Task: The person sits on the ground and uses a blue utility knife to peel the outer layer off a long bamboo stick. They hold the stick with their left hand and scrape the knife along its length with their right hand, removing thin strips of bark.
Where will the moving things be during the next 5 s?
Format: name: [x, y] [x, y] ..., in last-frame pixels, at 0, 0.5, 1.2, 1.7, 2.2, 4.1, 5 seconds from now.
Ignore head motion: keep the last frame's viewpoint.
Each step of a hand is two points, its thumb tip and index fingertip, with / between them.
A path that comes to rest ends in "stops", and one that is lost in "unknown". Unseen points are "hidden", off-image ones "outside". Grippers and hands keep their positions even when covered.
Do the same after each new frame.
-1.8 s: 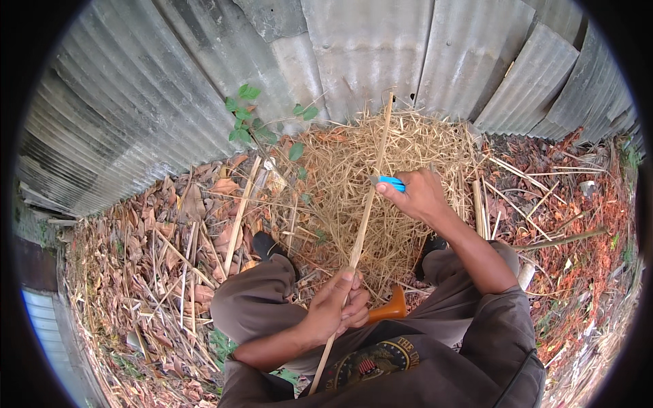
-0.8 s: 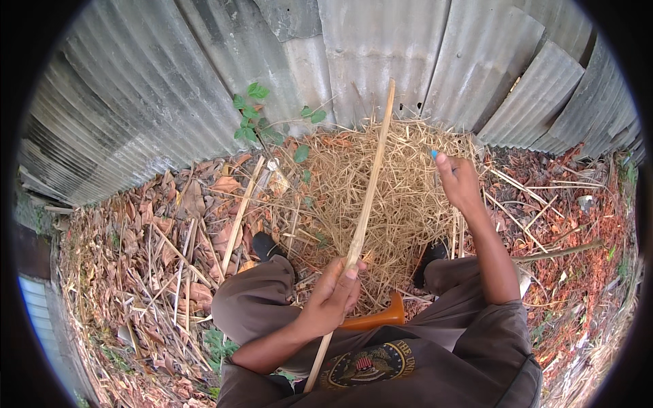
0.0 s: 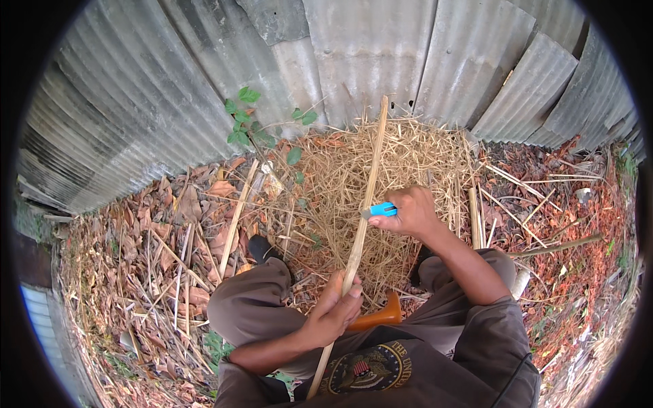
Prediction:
long bamboo stick: [358, 245] [426, 281] [337, 227] [349, 232] [412, 268] [363, 243] [386, 250]
blue utility knife: [385, 210] [376, 213] [363, 218] [376, 187] hidden [397, 165] [432, 142]
left hand: [354, 288]/[361, 286] [384, 338]/[392, 335] [331, 268]/[332, 238] [346, 280]/[339, 246] [377, 334]/[380, 295] [359, 300]/[351, 260] [365, 321]/[368, 283]
right hand: [366, 225]/[393, 215] [476, 117]/[470, 146] [347, 234]/[378, 213] [355, 208]/[384, 197] [465, 103]/[463, 132] [387, 165]/[413, 166] [479, 113]/[480, 142]

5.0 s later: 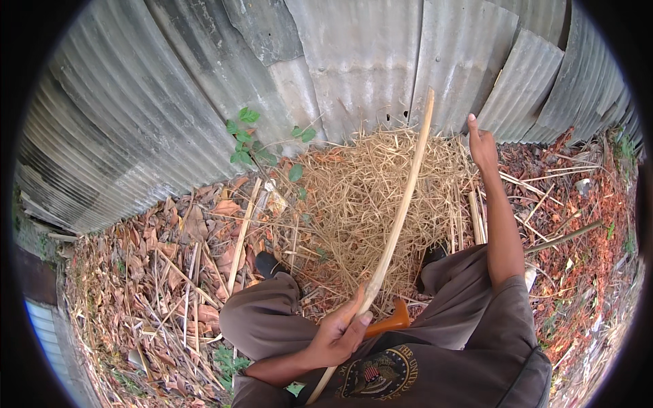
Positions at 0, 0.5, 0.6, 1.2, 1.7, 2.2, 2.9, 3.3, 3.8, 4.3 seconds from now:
long bamboo stick: [388, 255] [380, 238] [377, 228] [360, 218] [343, 220] [360, 238] [410, 263] [357, 211] [352, 203] [347, 200]
blue utility knife: [425, 149] [443, 134] [439, 131] [422, 142] [365, 201] [388, 178] [486, 119] [409, 160] [371, 209] [366, 204]
left hand: [372, 324]/[372, 288] [360, 288]/[358, 257] [357, 276]/[356, 250] [355, 254]/[351, 231] [351, 262]/[346, 238] [357, 290]/[354, 262] [380, 332]/[382, 309] [354, 252]/[354, 244] [353, 244]/[348, 234] [350, 250]/[343, 237]
right hand: [470, 116]/[473, 145] [420, 128]/[423, 139] [415, 127]/[418, 136] [403, 145]/[413, 154] [355, 206]/[386, 197] [374, 184]/[402, 178] [485, 114]/[480, 141] [394, 165]/[413, 171] [358, 229]/[388, 208] [354, 224]/[385, 197]

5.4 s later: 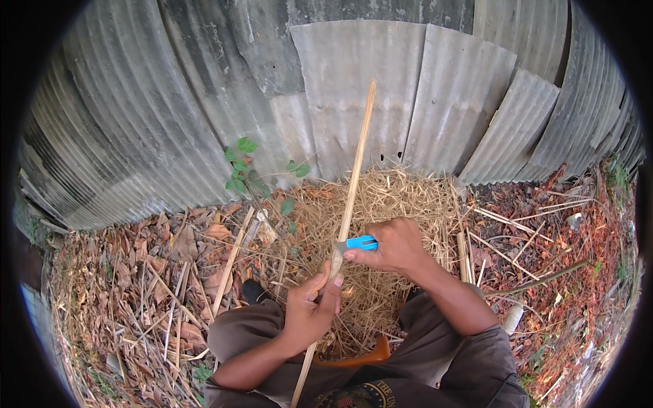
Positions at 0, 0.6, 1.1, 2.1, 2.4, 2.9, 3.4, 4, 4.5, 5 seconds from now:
long bamboo stick: [344, 233] [338, 245] [322, 245] [326, 239] [359, 260] [346, 242] [377, 292] [341, 252] [366, 278] [335, 256]
blue utility knife: [363, 244] [360, 247] [344, 243] [349, 234] [406, 172] [366, 230] [366, 234] [365, 240] [424, 179] [358, 236]
left hand: [339, 284]/[341, 265] [333, 300]/[334, 285] [317, 290]/[318, 273] [323, 286]/[316, 266] [343, 303]/[339, 280] [339, 292]/[334, 272] [346, 338]/[348, 316] [331, 302]/[327, 279] [347, 325]/[349, 307] [334, 301]/[335, 281]
right hand: [345, 261]/[379, 247] [344, 266]/[377, 242] [327, 253]/[362, 238] [330, 253]/[365, 237] [378, 181]/[402, 201] [355, 233]/[385, 226] [470, 163]/[472, 188] [348, 257]/[382, 238] [404, 177]/[423, 196] [344, 245]/[374, 237]

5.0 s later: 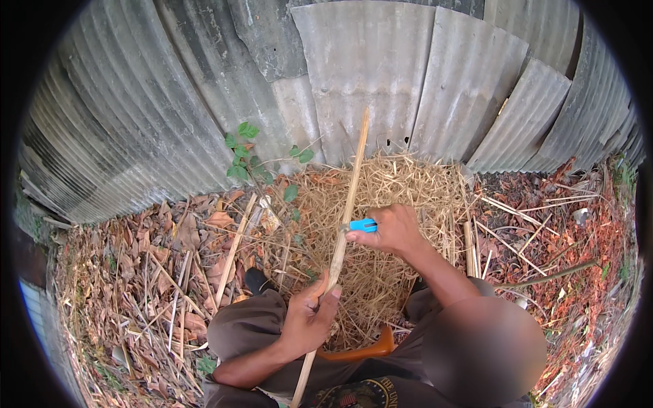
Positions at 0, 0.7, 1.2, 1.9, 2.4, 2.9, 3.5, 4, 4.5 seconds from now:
long bamboo stick: [340, 247] [416, 305] [330, 230] [338, 240] [401, 281] [338, 236] [359, 256] [341, 237] [365, 275]
blue utility knife: [364, 225] [359, 229] [356, 231] [361, 229] [360, 232] [359, 234] [410, 171] [363, 225] [426, 168]
left hand: [338, 295]/[340, 273] [363, 350]/[370, 323] [319, 270]/[332, 256] [333, 293]/[332, 267] [353, 341]/[357, 316] [333, 285]/[333, 261] [341, 311]/[342, 291] [328, 287]/[326, 267] [339, 316]/[343, 295]
right hand: [350, 236]/[381, 226] [473, 146]/[472, 173] [340, 242]/[372, 234] [345, 243]/[380, 225] [478, 143]/[479, 171] [344, 256]/[380, 237] [396, 178]/[421, 193] [347, 247]/[383, 223] [401, 168]/[424, 188]

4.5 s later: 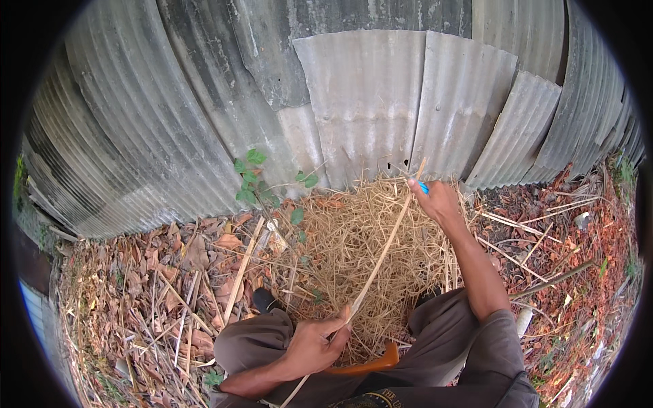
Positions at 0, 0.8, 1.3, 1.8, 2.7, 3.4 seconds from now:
long bamboo stick: [366, 287] [351, 282] [342, 275] [355, 283] [349, 279] [346, 270]
blue utility knife: [422, 187] [379, 244] [370, 253] [404, 199] [377, 239] [394, 233]
left hand: [343, 324]/[346, 305] [334, 325]/[336, 308] [332, 317]/[331, 300] [335, 325]/[336, 306] [335, 328]/[337, 308] [341, 306]/[343, 286]
right hand: [398, 188]/[421, 205] [363, 258]/[397, 249] [352, 274]/[388, 265] [375, 221]/[407, 231] [371, 242]/[402, 233] [386, 236]/[407, 237]

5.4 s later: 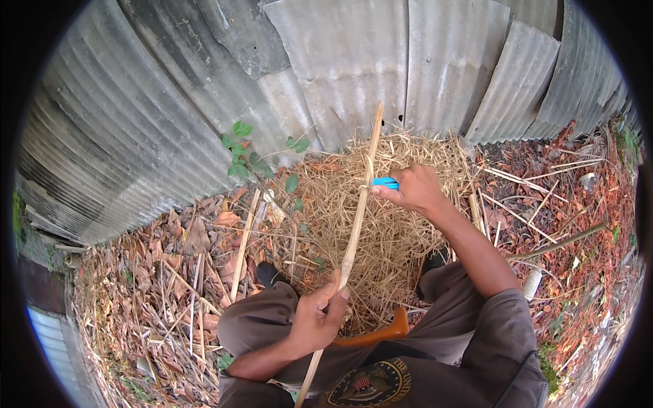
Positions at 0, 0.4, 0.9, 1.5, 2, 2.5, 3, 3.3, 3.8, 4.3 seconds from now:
long bamboo stick: [351, 249] [368, 257] [323, 225] [336, 227] [334, 239] [340, 238] [403, 272] [337, 232] [337, 236] [351, 252]
blue utility knife: [386, 184] [419, 144] [404, 178] [362, 213] [356, 225] [369, 189] [477, 122] [385, 193] [358, 223] [392, 163]
left hand: [345, 295]/[348, 275] [355, 317]/[355, 289] [327, 277]/[320, 247] [336, 281]/[332, 253] [331, 288]/[331, 264] [340, 295]/[338, 266] [363, 329]/[367, 299] [333, 280]/[331, 254] [337, 288]/[335, 262] [341, 302]/[340, 275]
right hand: [368, 196]/[397, 193] [405, 144]/[428, 154] [394, 185]/[421, 182] [344, 228]/[380, 214] [339, 245]/[374, 229] [354, 196]/[389, 190] [472, 113]/[473, 138] [365, 204]/[398, 204] [342, 238]/[377, 226] [376, 168]/[406, 178]

